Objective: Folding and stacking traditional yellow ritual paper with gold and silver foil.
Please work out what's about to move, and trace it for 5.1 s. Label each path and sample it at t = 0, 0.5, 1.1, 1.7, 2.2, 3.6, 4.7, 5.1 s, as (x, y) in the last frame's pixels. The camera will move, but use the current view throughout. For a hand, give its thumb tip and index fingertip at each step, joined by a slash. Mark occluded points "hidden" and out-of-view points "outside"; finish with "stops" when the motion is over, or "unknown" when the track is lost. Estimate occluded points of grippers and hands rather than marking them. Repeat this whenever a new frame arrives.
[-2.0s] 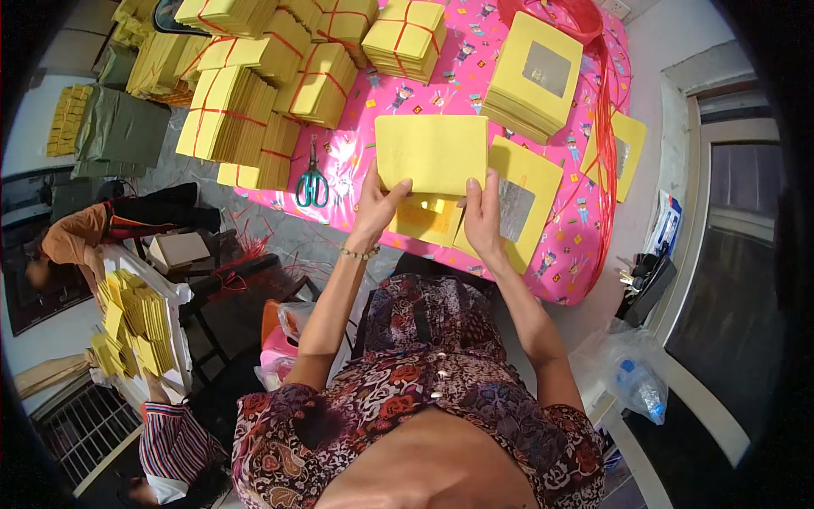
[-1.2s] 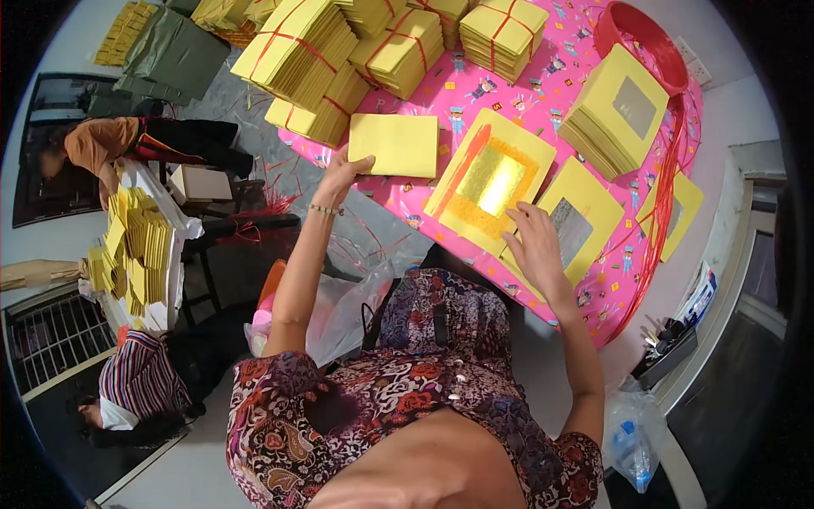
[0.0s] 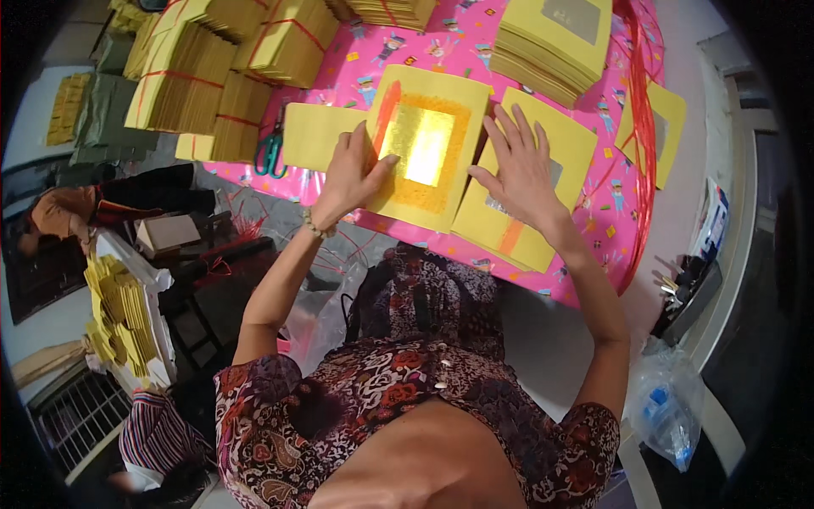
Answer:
yellow gold-foil paper sheaf: (425, 145) (425, 145) (425, 145) (440, 143) (436, 139) (440, 139) stops
left hand: (395, 161)/(362, 125) (413, 162)/(386, 137) (417, 151)/(391, 106) (389, 186)/(395, 164) (379, 133)/(365, 103) (394, 190)/(397, 160) (397, 177)/(398, 163) (397, 182)/(396, 164)
right hand: (476, 165)/(492, 121) (488, 170)/(504, 126) (496, 178)/(513, 136) (460, 206)/(467, 176) (456, 204)/(464, 176) (459, 191)/(468, 192) (448, 207)/(464, 184) (449, 202)/(465, 183)

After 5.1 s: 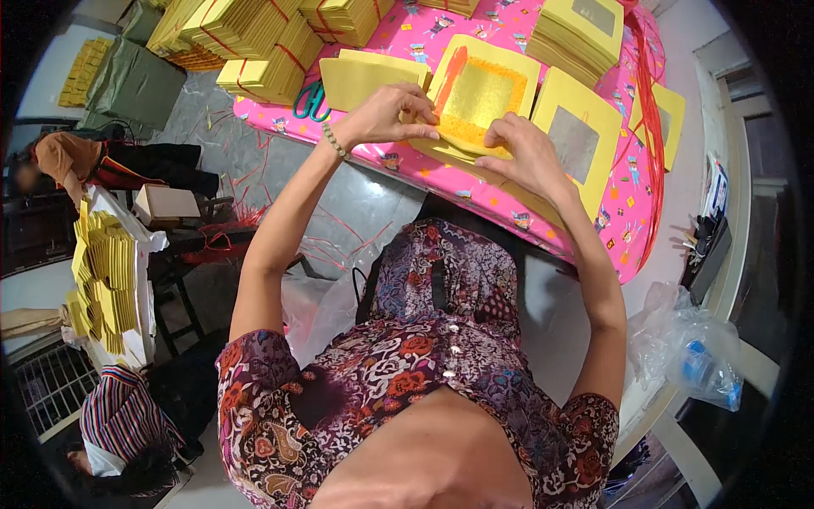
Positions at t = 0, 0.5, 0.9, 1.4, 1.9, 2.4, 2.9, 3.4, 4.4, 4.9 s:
yellow gold-foil paper sheaf: (482, 95) (482, 95) (482, 89) (490, 72) stops
left hand: (433, 137)/(432, 122) (436, 141)/(432, 120) (437, 119)/(428, 112) (484, 127)/(494, 84) (500, 117)/(499, 71) stops
right hand: (482, 162)/(498, 143) (484, 159)/(498, 141) (484, 146)/(489, 137) (512, 59)/(516, 60) (507, 54)/(508, 52) (499, 54)/(499, 53) (506, 62)/(510, 49) (496, 126)/(504, 91) (480, 139)/(497, 96) (486, 114)/(493, 94)

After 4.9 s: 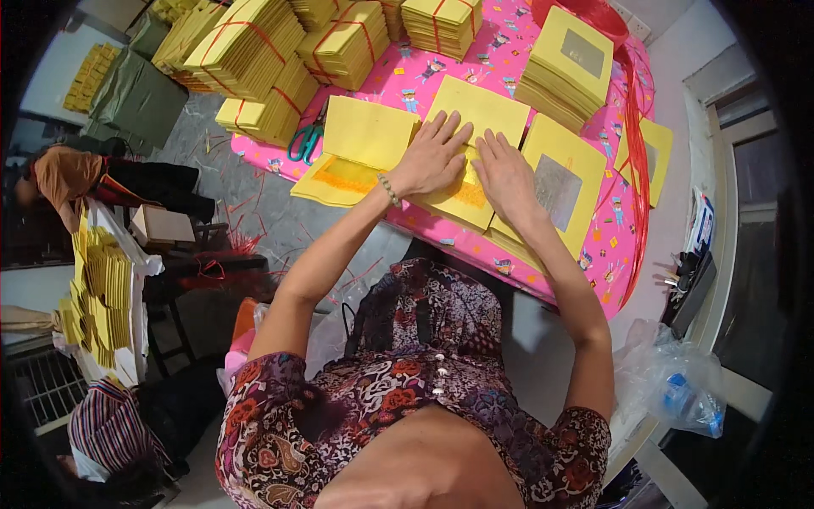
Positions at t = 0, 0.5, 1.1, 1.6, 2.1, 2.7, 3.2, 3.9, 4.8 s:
yellow gold-foil paper sheaf: (477, 117) (481, 113) (368, 107) (292, 182) (362, 127) (375, 132) (377, 137) (381, 135) (375, 133)
left hand: (461, 158)/(466, 124) (471, 129)/(451, 113) (338, 123)/(343, 113) (266, 202)/(266, 180) (344, 138)/(343, 129) (364, 142)/(338, 140) (372, 148)/(336, 136) (373, 151)/(365, 131) (326, 156)/(316, 139)
right hand: (475, 160)/(481, 140) (490, 131)/(502, 138) (415, 249)/(416, 243) (380, 216)/(359, 175) (407, 124)/(393, 120) (412, 121)/(411, 102) (416, 123)/(412, 107) (414, 123)/(412, 117) (479, 207)/(480, 188)

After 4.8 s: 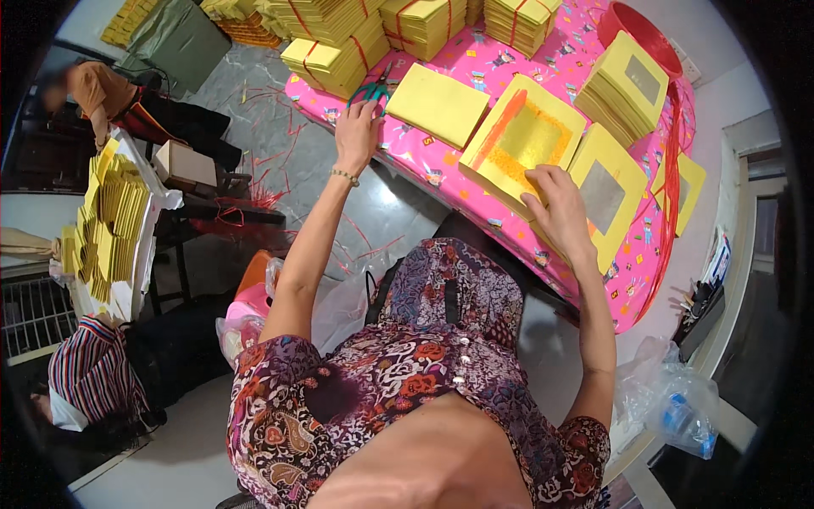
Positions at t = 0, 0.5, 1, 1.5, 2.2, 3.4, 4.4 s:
yellow gold-foil paper sheaf: (527, 140) (527, 140) (527, 140) (532, 136) (533, 135) (542, 111) (540, 113)
teal-handled scissors: (374, 90) (353, 86) (353, 83) (378, 95) stops
left hand: (380, 119)/(373, 100) (342, 89)/(338, 84) (346, 95)/(326, 84) (467, 174)/(477, 139) (474, 169)/(485, 147) (537, 171)/(553, 132) (543, 168)/(550, 127)
right hand: (528, 197)/(532, 178) (520, 204)/(531, 177) (520, 203)/(528, 185) (528, 186)/(527, 186) (531, 182)/(529, 182) (559, 106)/(562, 104) (551, 103)/(553, 103)

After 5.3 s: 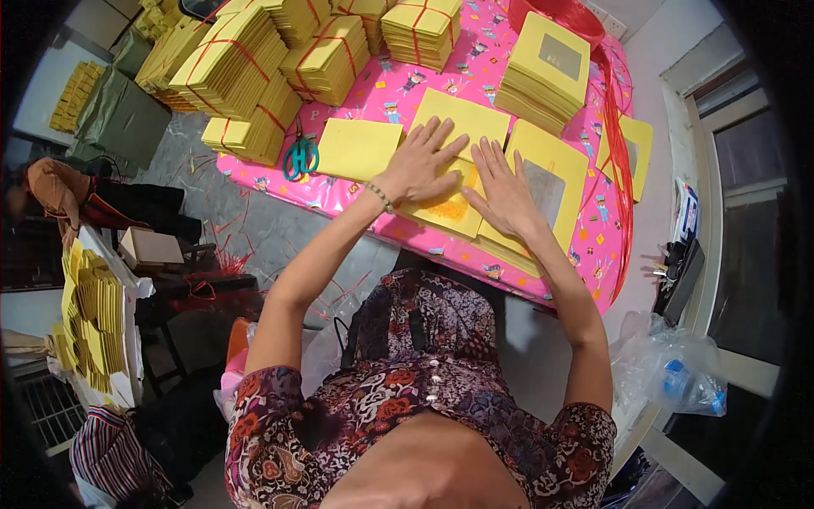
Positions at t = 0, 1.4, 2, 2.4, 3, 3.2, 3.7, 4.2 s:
yellow gold-foil paper sheaf: (460, 123) (420, 112) (353, 142) (358, 143) (356, 148) (357, 146) (348, 149) (348, 149)
teal-handled scissors: (301, 151) (301, 151) (301, 151) (307, 148) (283, 160) (277, 128) (452, 62) (557, 96)
left hand: (458, 177)/(464, 135) (390, 115)/(381, 106) (339, 148)/(325, 139) (321, 160)/(303, 139) (270, 164)/(267, 163) (263, 139)/(262, 137) (417, 63)/(421, 66) (530, 96)/(527, 99)
right hand: (465, 189)/(477, 146) (432, 145)/(427, 125) (373, 171)/(377, 166) (374, 176)/(382, 168) (373, 174)/(377, 174) (372, 173)/(376, 171) (396, 200)/(397, 169) (571, 115)/(554, 112)

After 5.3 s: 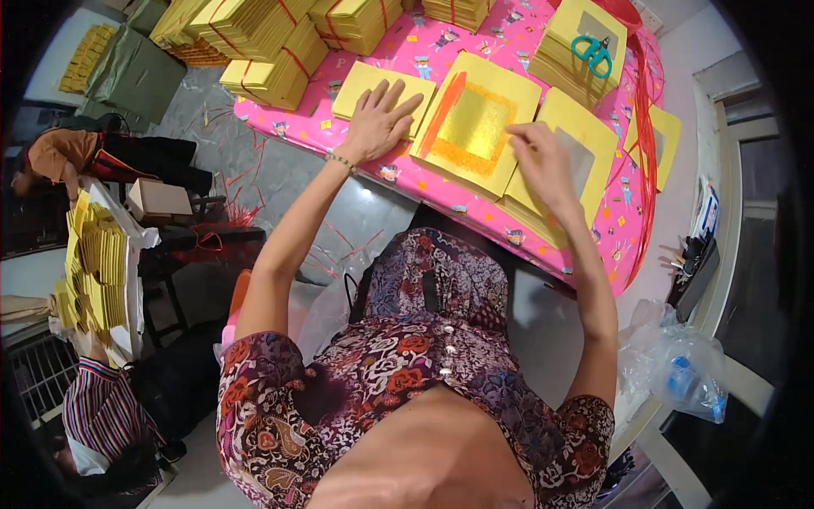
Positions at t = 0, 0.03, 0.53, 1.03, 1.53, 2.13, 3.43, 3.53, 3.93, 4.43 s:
yellow gold-foil paper sheaf: (477, 121) (477, 121) (477, 121) (478, 117) (478, 115) (489, 98) (490, 92) stops
left hand: (410, 119)/(421, 96) (410, 119)/(421, 97) (414, 118)/(421, 96) (412, 121)/(418, 103) (426, 161)/(432, 133) (453, 120)/(457, 89) (503, 142)/(509, 100) stops
right hand: (517, 139)/(517, 130) (507, 149)/(509, 139) (481, 187)/(488, 168) (488, 170)/(490, 171) (491, 163)/(494, 167) (516, 125)/(516, 127) (505, 76)/(510, 78) (505, 75)/(509, 78) (506, 77)/(510, 79) (510, 138)/(513, 114)

